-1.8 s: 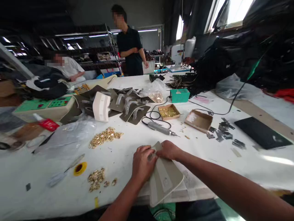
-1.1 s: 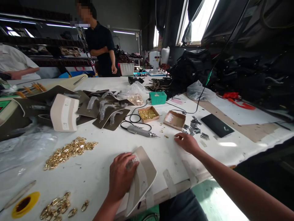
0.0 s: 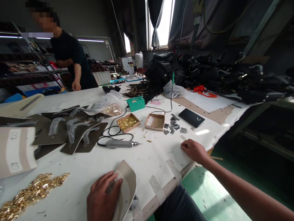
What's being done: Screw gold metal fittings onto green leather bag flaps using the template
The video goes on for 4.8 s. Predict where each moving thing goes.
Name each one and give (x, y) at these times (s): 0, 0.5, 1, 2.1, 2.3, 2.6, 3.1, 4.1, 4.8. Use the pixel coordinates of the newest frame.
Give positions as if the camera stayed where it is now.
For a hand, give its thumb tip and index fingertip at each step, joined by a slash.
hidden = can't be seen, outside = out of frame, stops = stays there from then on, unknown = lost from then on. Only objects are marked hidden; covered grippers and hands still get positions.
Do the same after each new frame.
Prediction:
green leather bag flap with beige backing: (124, 189) (124, 186) (124, 190) (123, 196) (124, 194) (125, 192) (126, 187) (126, 192) (125, 192)
right hand: (183, 146)/(182, 147) (164, 148)/(164, 149) (181, 140)/(180, 141) (182, 142)/(184, 142) (183, 143)/(184, 143) (180, 142)/(178, 141) (160, 126)/(158, 124) (165, 149)/(163, 150) (177, 137)/(176, 138)

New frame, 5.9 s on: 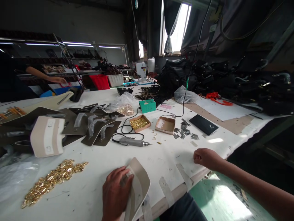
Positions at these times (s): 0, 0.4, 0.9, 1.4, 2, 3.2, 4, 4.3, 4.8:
green leather bag flap with beige backing: (137, 186) (137, 186) (137, 187) (137, 189) (139, 188) (143, 194) (145, 192) (145, 193) (143, 190)
right hand: (197, 161)/(196, 162) (198, 162)/(196, 162) (176, 150)/(174, 150) (175, 152)/(173, 153) (174, 154)/(174, 156) (131, 175)/(132, 177) (132, 175)/(134, 175) (131, 174)/(134, 175) (136, 151)/(137, 145)

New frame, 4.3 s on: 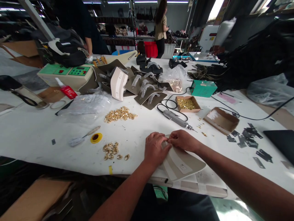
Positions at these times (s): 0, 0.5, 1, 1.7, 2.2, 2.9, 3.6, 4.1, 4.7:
gray corded electric screwdriver: (176, 119) (176, 118) (183, 112) (179, 109) (191, 116) (183, 122) (182, 124) (179, 126) (181, 114)
right hand: (170, 141)/(171, 144) (178, 125)/(180, 120) (187, 114)/(183, 117) (171, 115)/(177, 119) (174, 121)/(175, 120) (168, 127)/(170, 125) (166, 132)/(172, 134) (165, 134)/(169, 134) (176, 123)/(179, 117)

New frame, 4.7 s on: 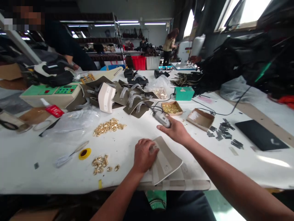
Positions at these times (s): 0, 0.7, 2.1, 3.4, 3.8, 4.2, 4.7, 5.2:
green leather bag flap with beige backing: (163, 161) (171, 168) outside (132, 206) (154, 202) (165, 219) (162, 193) (162, 183)
gray corded electric screwdriver: (162, 119) (168, 136) stops
left hand: (157, 149)/(155, 146) (165, 168)/(165, 157) outside unknown
right hand: (157, 128)/(162, 121) (190, 190)/(190, 167) (128, 168)/(127, 169) outside/(129, 200) (151, 186)/(146, 189) (163, 180)/(159, 183) (164, 168)/(165, 167) (163, 166)/(166, 167)

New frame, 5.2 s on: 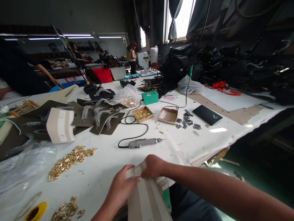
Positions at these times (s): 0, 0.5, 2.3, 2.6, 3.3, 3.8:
green leather bag flap with beige backing: (145, 196) (148, 196) (149, 201) stops
right hand: (144, 177)/(146, 176) (142, 178)/(148, 175) (183, 133)/(183, 133) (171, 130)/(170, 130) (172, 134)/(173, 135) (171, 134)/(171, 136)

